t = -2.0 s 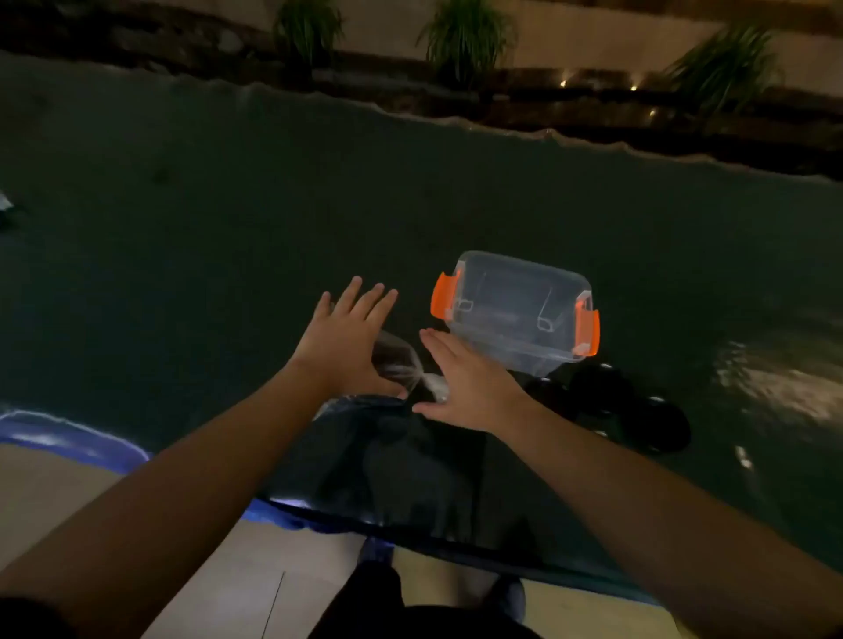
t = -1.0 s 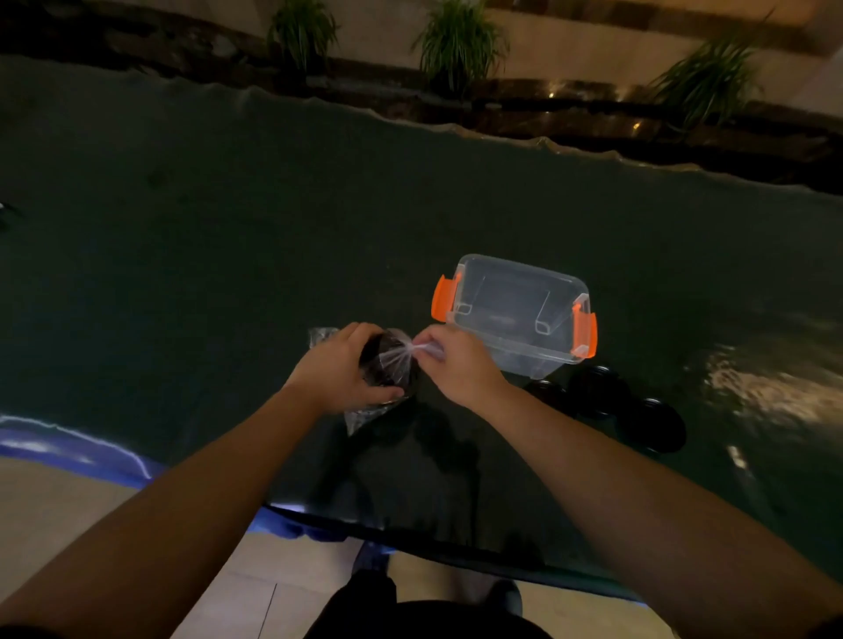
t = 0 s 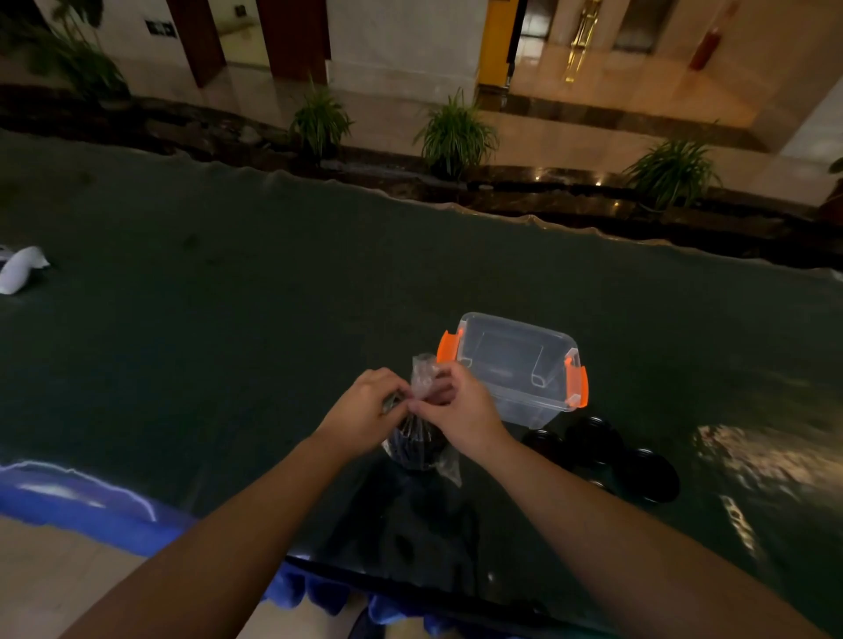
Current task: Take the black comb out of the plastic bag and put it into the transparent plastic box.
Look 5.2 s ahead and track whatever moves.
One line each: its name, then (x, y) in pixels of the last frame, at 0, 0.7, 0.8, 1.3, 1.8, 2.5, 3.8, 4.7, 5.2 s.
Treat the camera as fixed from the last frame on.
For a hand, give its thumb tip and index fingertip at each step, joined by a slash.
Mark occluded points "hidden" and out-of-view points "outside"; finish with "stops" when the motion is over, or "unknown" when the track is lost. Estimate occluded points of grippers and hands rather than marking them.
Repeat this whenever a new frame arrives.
clear plastic bag: (421, 424) (417, 420) (418, 421) (428, 419) (417, 438) (410, 441) (432, 455) (427, 474) (424, 473)
black ribbed stack of lids: (418, 437) (417, 428) (418, 426) (426, 428) (417, 440) (409, 445) (414, 463) (419, 477) (418, 477)
shorter black ribbed stack of lids: hidden hidden hidden hidden hidden hidden (385, 448) (373, 440) (370, 435)
left hand: (409, 406)/(412, 400) (388, 392)/(386, 395) (385, 393)/(384, 396) (386, 401)/(390, 400) (387, 408)/(389, 406) (411, 493)/(375, 405) (378, 477)/(396, 416) (388, 465)/(363, 405) (383, 457)/(364, 410)
right hand: (407, 406)/(422, 375) (442, 396)/(441, 394) (449, 394)/(449, 393) (476, 385)/(474, 373) (417, 399)/(414, 397) (416, 495)/(393, 381) (423, 449)/(399, 410) (436, 486)/(409, 440) (433, 483)/(403, 439)

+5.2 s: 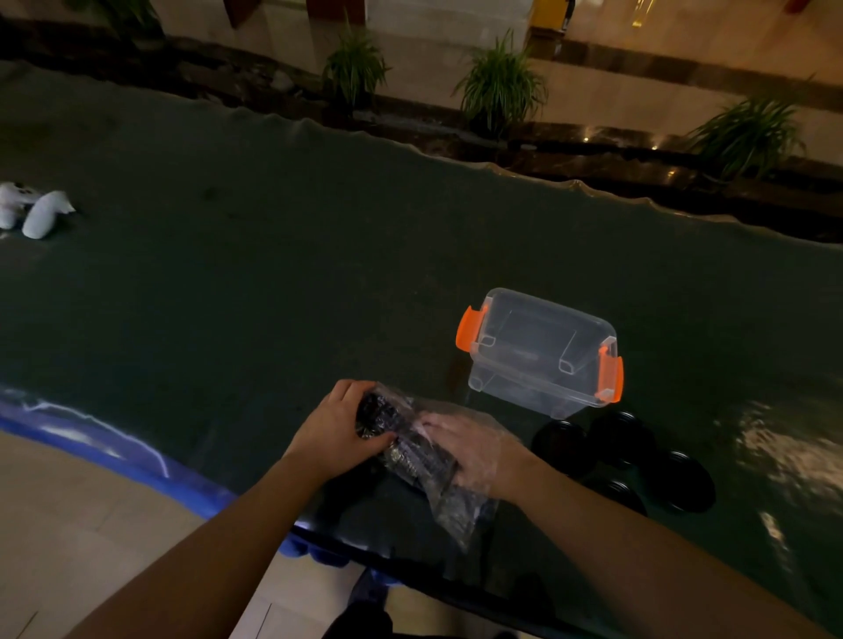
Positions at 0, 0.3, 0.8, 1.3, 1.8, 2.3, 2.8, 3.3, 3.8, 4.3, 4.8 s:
black ribbed stack of lids: (428, 458) (428, 459) (434, 459) (479, 499) (543, 361) (533, 340) (504, 348) (506, 346) stops
shorter black ribbed stack of lids: (379, 414) (381, 414) (390, 419) (403, 426) (402, 419) (400, 413) (400, 413) (400, 413) (400, 413) (378, 417) (385, 426)
left hand: (392, 436)/(376, 386) (395, 439)/(378, 385) (391, 444)/(396, 384) (397, 443)/(411, 407) (421, 460)/(429, 401) (420, 466)/(408, 408) (412, 484)/(399, 431) (409, 471)/(394, 416) (400, 452)/(375, 393) (386, 447)/(357, 386) (360, 410)/(360, 401)
right hand: (443, 467)/(415, 418) (445, 479)/(417, 423) (442, 486)/(411, 419) (493, 528)/(459, 448) (557, 388)/(530, 321) (549, 353)/(509, 319) (525, 348)/(487, 333) (531, 359)/(491, 332) (548, 347)/(525, 305) (502, 487)/(476, 467) (426, 453)/(415, 419)

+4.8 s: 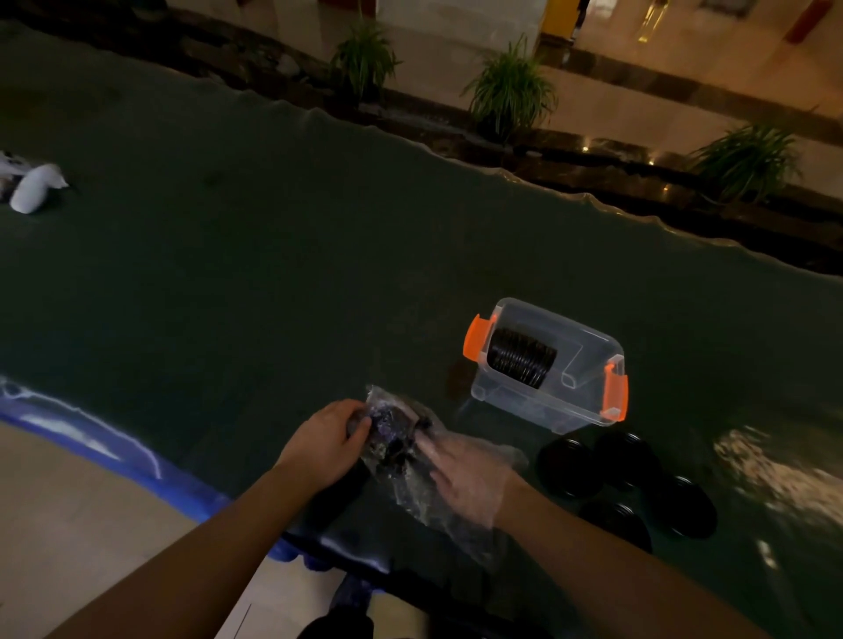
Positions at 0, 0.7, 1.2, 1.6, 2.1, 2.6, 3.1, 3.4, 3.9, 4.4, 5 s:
clear plastic bag: (439, 468) (445, 455) (442, 447) (438, 460) (390, 419) (398, 423) (410, 409) stops
shorter black ribbed stack of lids: (393, 439) (395, 445) (397, 444) (426, 461) (466, 506) (588, 376) (586, 369) (584, 368) (575, 377) (565, 381) (550, 379)
left hand: (367, 421)/(366, 410) (361, 407)/(358, 416) (359, 398)/(356, 408) (361, 382)/(357, 394) (309, 378)/(306, 377) (339, 369)/(304, 336) (462, 356)/(443, 310) (498, 365)/(483, 327) (506, 370)/(490, 324) stops
right hand: (432, 468)/(421, 431) (407, 453)/(386, 409) (388, 419)/(383, 404) (425, 442)/(403, 422) (484, 493)/(438, 464) (609, 393)/(573, 344) (602, 373)/(567, 342) (604, 372)/(565, 345) (597, 372)/(549, 353) (582, 370)/(546, 351) (567, 369)/(542, 342)

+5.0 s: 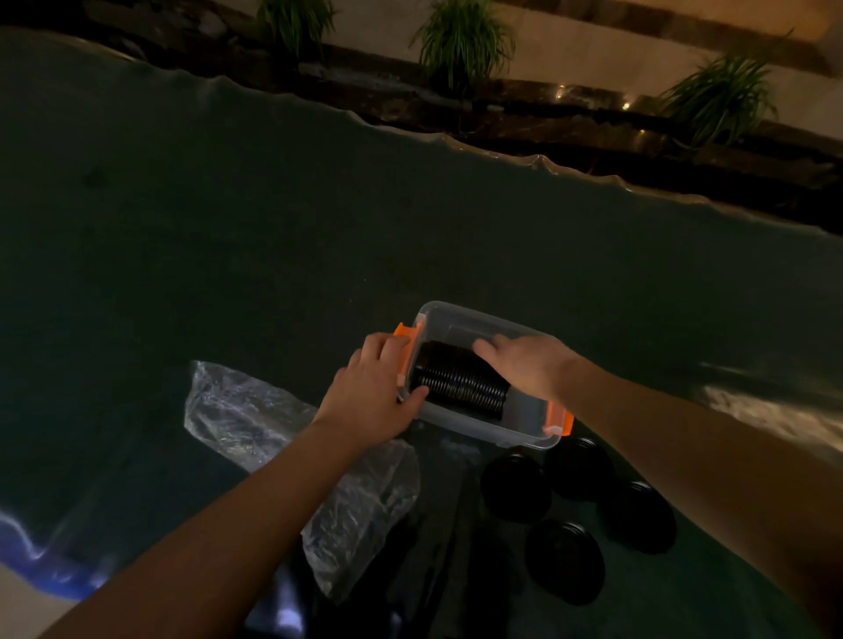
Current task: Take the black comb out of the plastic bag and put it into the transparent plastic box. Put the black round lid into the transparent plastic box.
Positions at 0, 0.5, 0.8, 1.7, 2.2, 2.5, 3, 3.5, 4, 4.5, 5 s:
black round lid: (515, 487) (515, 487) (515, 487) (526, 497) (527, 488) (550, 496) (594, 557) (574, 545) (560, 506) (549, 495) (550, 497)
black round lid: (639, 515) (639, 515) (639, 515) (657, 531) (635, 514) (638, 505) (612, 455) (578, 464) (600, 459) (595, 478) (559, 491)
black round lid: (578, 468) (578, 468) (578, 468) (578, 468) (578, 468) (578, 468) (578, 468) (572, 468) (593, 463) (587, 481) (554, 493)
black round lid: (565, 561) (565, 561) (565, 561) (565, 561) (565, 561) (565, 561) (565, 561) (564, 547) (550, 508) (540, 497) (538, 494)
left hand: (427, 392)/(405, 339) (449, 394)/(428, 330) (467, 421)/(457, 353) (533, 531)/(509, 469) (556, 526)/(521, 456) (586, 543)/(548, 464) (621, 614)/(592, 514) (597, 592)/(575, 505) (579, 551)/(555, 462) (562, 556)/(540, 457) (516, 542)/(515, 469)
right hand: (507, 377)/(477, 349) (536, 396)/(508, 351) (547, 426)/(564, 370) (635, 562)/(661, 516) (625, 545)/(649, 476) (628, 531)/(655, 468) (599, 489)/(629, 424) (573, 506)/(582, 422) (598, 498)/(609, 417) (582, 525)/(597, 443) (541, 530)/(567, 470)

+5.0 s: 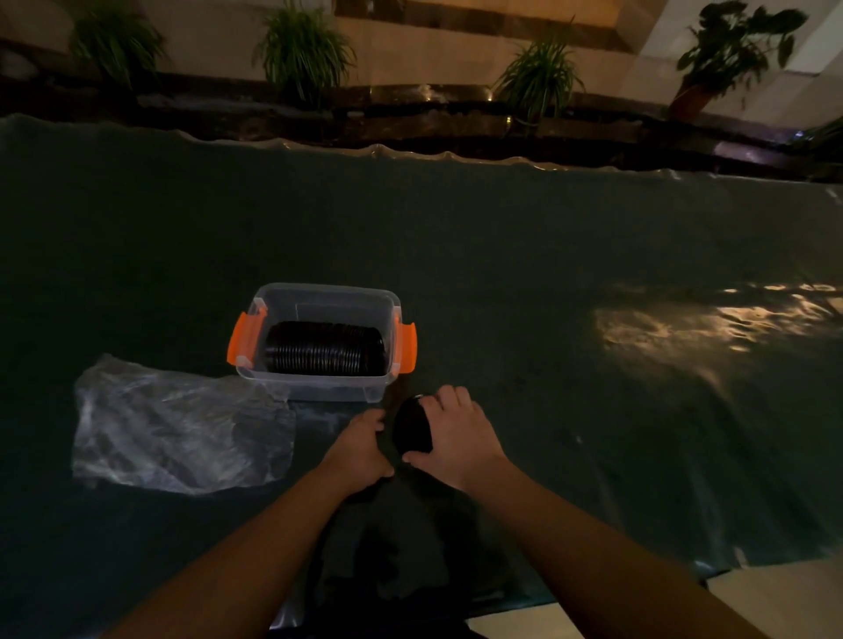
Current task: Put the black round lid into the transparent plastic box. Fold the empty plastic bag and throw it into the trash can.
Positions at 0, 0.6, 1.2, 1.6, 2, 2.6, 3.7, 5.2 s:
clear plastic bag: (180, 430) (180, 430) (180, 430) (180, 430) (180, 430) (180, 430) (180, 430) (227, 430)
black round lid: (414, 430) (431, 428) (456, 362) (374, 306) (371, 320) hidden hidden (364, 354)
black round lid: (420, 422) (439, 423) (470, 361) (393, 304) (385, 316) hidden hidden (377, 354)
black round lid: (418, 426) (435, 425) (463, 361) (385, 305) (380, 318) hidden hidden (370, 354)
black round lid: (411, 433) (427, 430) (449, 363) (365, 306) (363, 323) hidden hidden (356, 354)
left hand: (391, 478)/(386, 417) (409, 453)/(414, 418) (377, 365)/(380, 347) (381, 374)/(372, 328) (371, 369)/(364, 331) (360, 358)/(358, 319) (353, 378)/(362, 326) (83, 447)/(89, 458)
right hand: (404, 457)/(422, 402) (420, 452)/(434, 416) (438, 382)/(461, 370) (354, 321)/(391, 298) (358, 331)/(389, 309) (351, 334)/(385, 314) (341, 373)/(353, 349) (276, 416)/(258, 422)

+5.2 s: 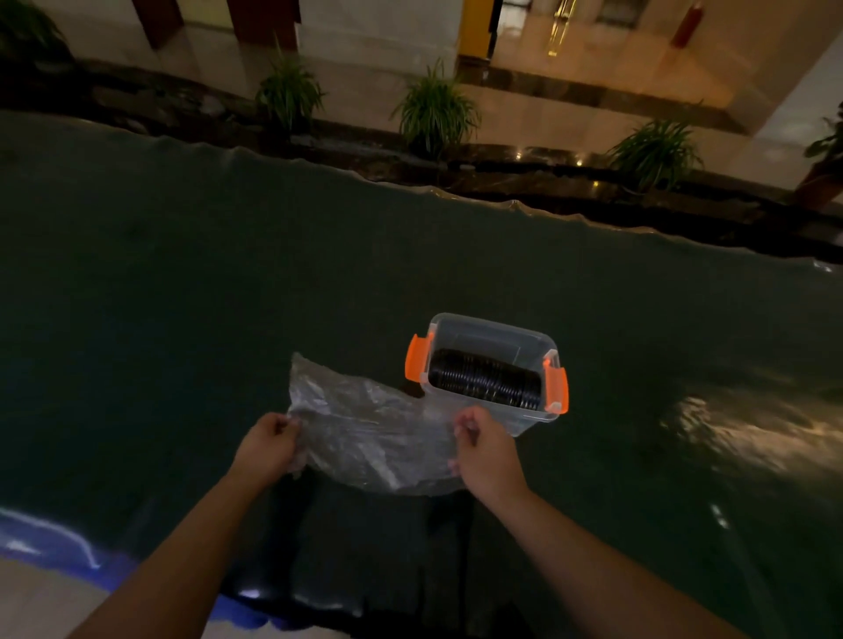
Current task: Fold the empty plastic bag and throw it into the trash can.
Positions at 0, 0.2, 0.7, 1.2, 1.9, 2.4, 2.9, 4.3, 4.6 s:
clear plastic bag: (375, 432) (401, 477) (413, 521) (412, 520) (419, 531) (417, 521) (416, 394) (409, 248) (411, 99)
left hand: (297, 420)/(297, 431) (314, 467)/(313, 479) (395, 540)/(365, 473) (431, 566)/(400, 463) (400, 469)/(389, 432) (424, 456)/(416, 457) (354, 357)/(349, 366) (407, 191)/(420, 168) outside
right hand: (460, 429)/(451, 431) (497, 470)/(485, 467) (474, 533)/(499, 474) (407, 512)/(427, 461) (494, 507)/(521, 473) (535, 547)/(558, 515) (468, 456)/(458, 452) outside outside

